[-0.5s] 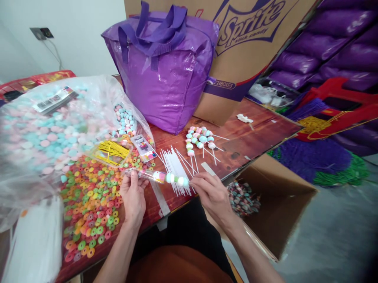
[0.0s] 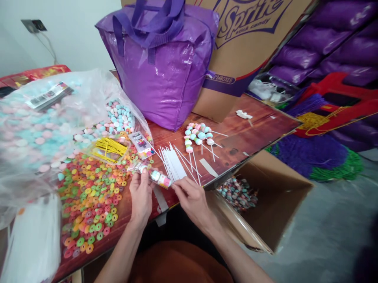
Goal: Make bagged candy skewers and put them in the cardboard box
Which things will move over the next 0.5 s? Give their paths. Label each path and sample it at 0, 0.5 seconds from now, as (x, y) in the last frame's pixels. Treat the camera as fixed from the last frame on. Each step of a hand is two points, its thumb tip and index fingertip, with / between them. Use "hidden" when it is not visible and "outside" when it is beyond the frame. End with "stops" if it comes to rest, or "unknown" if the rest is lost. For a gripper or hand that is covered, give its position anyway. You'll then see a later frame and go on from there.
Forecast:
left hand: (148, 169)/(149, 169) (155, 174)/(156, 172)
right hand: (175, 184)/(172, 190) (169, 188)/(169, 199)

